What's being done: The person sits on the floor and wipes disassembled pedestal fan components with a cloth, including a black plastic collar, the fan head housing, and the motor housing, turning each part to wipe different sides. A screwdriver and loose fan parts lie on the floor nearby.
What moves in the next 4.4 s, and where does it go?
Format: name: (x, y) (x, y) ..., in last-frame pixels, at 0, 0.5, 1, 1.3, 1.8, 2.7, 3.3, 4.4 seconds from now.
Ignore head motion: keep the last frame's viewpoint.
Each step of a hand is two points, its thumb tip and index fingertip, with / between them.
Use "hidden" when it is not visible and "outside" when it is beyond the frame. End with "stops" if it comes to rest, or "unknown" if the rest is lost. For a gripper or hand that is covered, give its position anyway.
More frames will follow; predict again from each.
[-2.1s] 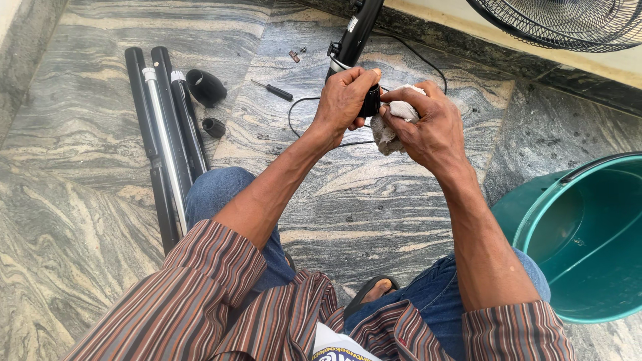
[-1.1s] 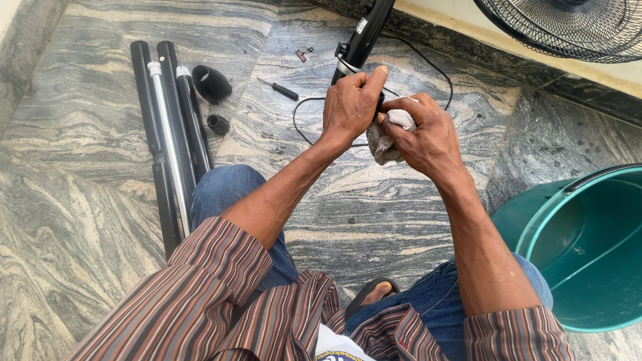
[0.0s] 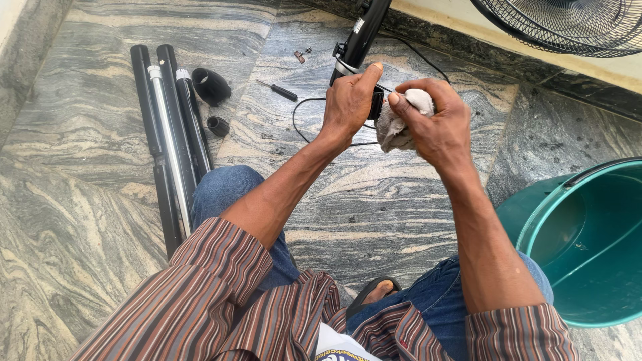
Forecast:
black ribbed plastic collar: (376, 103) (371, 101) (371, 102) (371, 102) (376, 106) (380, 111) (377, 115) (372, 121)
off-white cleaning cloth: (402, 117) (396, 109) (390, 109) (399, 109) (389, 122) (404, 113) (397, 128) (386, 133)
left hand: (376, 66)/(374, 102) (371, 63)/(372, 98) (372, 71)/(376, 103) (368, 67)/(364, 101) (371, 69)/(366, 108) (378, 76)/(372, 111) (377, 81)/(371, 111) (379, 85)/(367, 114)
right hand: (389, 101)/(398, 96) (384, 111)/(394, 91) (380, 107)/(385, 91) (392, 104)/(399, 92) (380, 112)/(387, 105) (395, 103)/(397, 100) (387, 118)/(392, 111) (390, 119)/(382, 113)

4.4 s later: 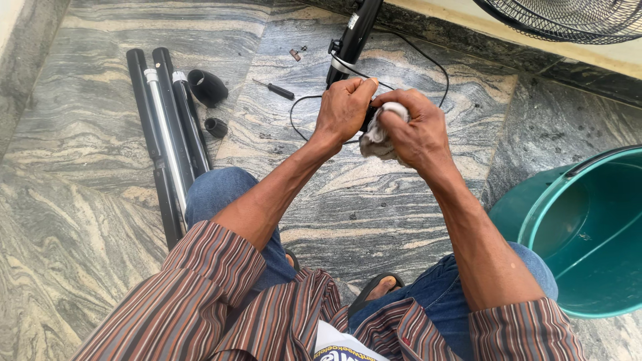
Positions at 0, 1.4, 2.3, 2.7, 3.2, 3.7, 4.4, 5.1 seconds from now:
black ribbed plastic collar: (368, 116) (362, 102) (358, 99) (362, 92) (383, 75) (390, 86) (384, 83) (388, 70)
off-white cleaning cloth: (382, 128) (395, 100) (392, 108) (386, 106) (413, 93) (425, 98) (423, 88) (423, 92)
left hand: (373, 80)/(362, 110) (359, 59)/(371, 90) (358, 61)/(360, 70) (364, 67)/(359, 61) (390, 96)/(388, 54) (391, 109)/(396, 71) (395, 99)/(395, 65) (388, 87)/(386, 54)
right hand: (386, 114)/(377, 108) (385, 92)/(392, 86) (383, 100)/(388, 94) (364, 118)/(378, 82) (428, 76)/(420, 52) (416, 79)/(422, 73) (467, 59)/(439, 46) (416, 79)/(420, 62)

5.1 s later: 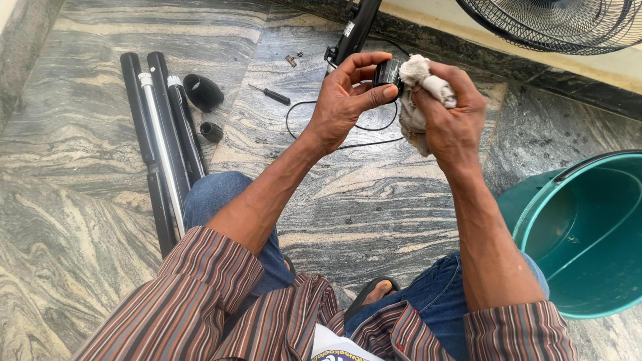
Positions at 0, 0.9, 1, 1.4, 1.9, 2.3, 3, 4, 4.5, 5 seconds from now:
black ribbed plastic collar: (388, 76) (386, 85) (384, 84) (388, 86) (388, 88) (390, 85) (393, 90) (380, 88) (389, 83) (390, 96)
off-white cleaning cloth: (422, 98) (418, 97) (414, 98) (418, 95) (420, 97) (423, 93) (425, 94) (405, 103) (422, 101) (423, 96)
left hand: (389, 93)/(386, 60) (394, 103)/(391, 70) (393, 103)/(390, 69) (391, 105)/(390, 70) (392, 106)/(392, 67) (394, 106)/(393, 71) (394, 109)/(395, 75) (390, 106)/(391, 75) (400, 100)/(395, 57) (396, 115)/(399, 80)
right hand: (416, 86)/(420, 69) (406, 89)/(412, 86) (407, 90)/(411, 87) (408, 87)/(413, 83) (406, 96)/(411, 83) (406, 98)/(411, 77) (416, 89)/(420, 77) (396, 102)/(400, 93) (413, 90)/(422, 72) (414, 84)/(421, 73)

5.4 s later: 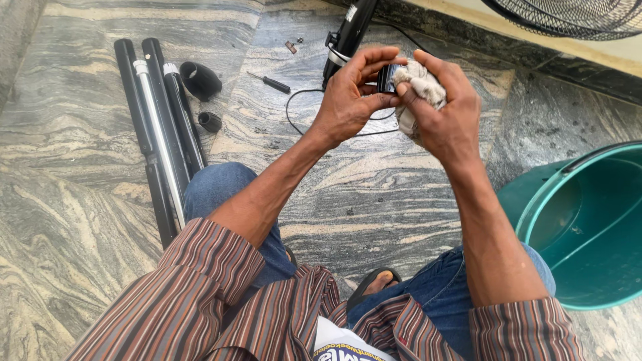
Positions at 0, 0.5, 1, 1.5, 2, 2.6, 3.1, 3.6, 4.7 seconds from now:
black ribbed plastic collar: (388, 79) (388, 81) (389, 83) (378, 89) (375, 90) (395, 84) (386, 65) (361, 77) (391, 74)
off-white cleaning cloth: (418, 92) (419, 90) (419, 90) (403, 96) (400, 95) (431, 80) (433, 82) (389, 87) (397, 118)
left hand: (402, 100)/(397, 51) (404, 103)/(400, 54) (402, 105)/(400, 57) (404, 101)/(380, 28) (395, 100)/(372, 24) (400, 109)/(398, 55) (378, 67)/(387, 43) (353, 49)/(379, 56) (381, 78)/(388, 50)
right hand: (404, 85)/(418, 58) (411, 82)/(417, 68) (409, 84)/(414, 72) (397, 91)/(402, 78) (392, 91)/(398, 75) (424, 67)/(429, 49) (428, 70)/(437, 56) (369, 112)/(383, 67) (383, 115)/(385, 88)

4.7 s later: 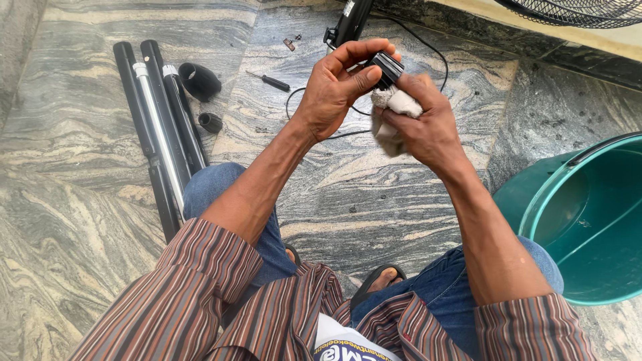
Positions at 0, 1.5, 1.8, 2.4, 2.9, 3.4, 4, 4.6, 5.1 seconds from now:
black ribbed plastic collar: (385, 70) (393, 66) (396, 73) (397, 72) (399, 72) (398, 77) (403, 71) (405, 70) (395, 79)
off-white cleaning cloth: (394, 114) (414, 97) (422, 95) (417, 101) (429, 90) (431, 93) (439, 85) (431, 91) (419, 102)
left hand: (376, 75)/(381, 46) (380, 59)/(397, 54) (385, 72)/(400, 56) (390, 93)/(395, 57) (387, 89)/(395, 53) (392, 91)/(399, 58) (393, 79)/(397, 48) (398, 85)/(396, 45) (393, 101)/(398, 57)
right hand: (380, 112)/(381, 85) (397, 100)/(411, 78) (405, 90)/(422, 68) (412, 87)/(415, 72) (410, 83)/(420, 74) (412, 85)/(428, 75) (417, 78)/(440, 71) (424, 75)/(443, 68) (418, 81)/(434, 71)

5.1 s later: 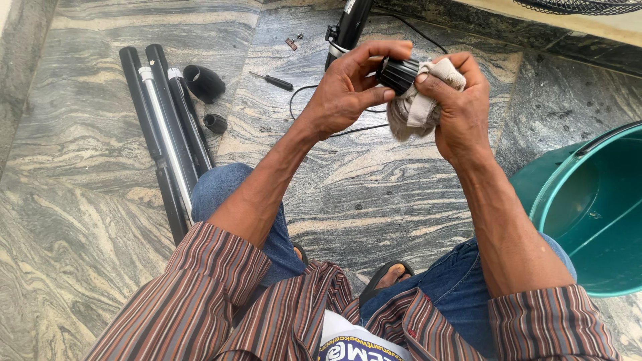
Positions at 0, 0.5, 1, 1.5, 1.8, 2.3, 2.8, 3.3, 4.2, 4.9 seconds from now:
black ribbed plastic collar: (398, 74) (400, 74) (393, 73) (383, 45) (386, 47) (394, 55) (392, 63) (395, 64) (401, 68) (404, 76)
off-white cleaning cloth: (423, 97) (423, 101) (422, 92) (458, 72) (466, 69) (453, 66) (461, 56) (401, 85) (440, 62) (415, 98)
left hand: (396, 97)/(402, 52) (394, 93)/(404, 54) (392, 83)/(398, 55) (361, 61)/(374, 23) (360, 49)/(378, 17) (379, 66)/(387, 30) (372, 65)/(388, 45) (386, 72)/(392, 66) (377, 56)/(400, 47) (396, 94)/(404, 59)
right hand: (422, 76)/(439, 66) (427, 76)/(438, 68) (412, 76)/(430, 68) (485, 50)/(480, 35) (488, 51)/(489, 32) (461, 56)/(463, 41) (497, 42)/(504, 11) (376, 112)/(398, 58) (471, 49)/(452, 28) (409, 92)/(417, 62)

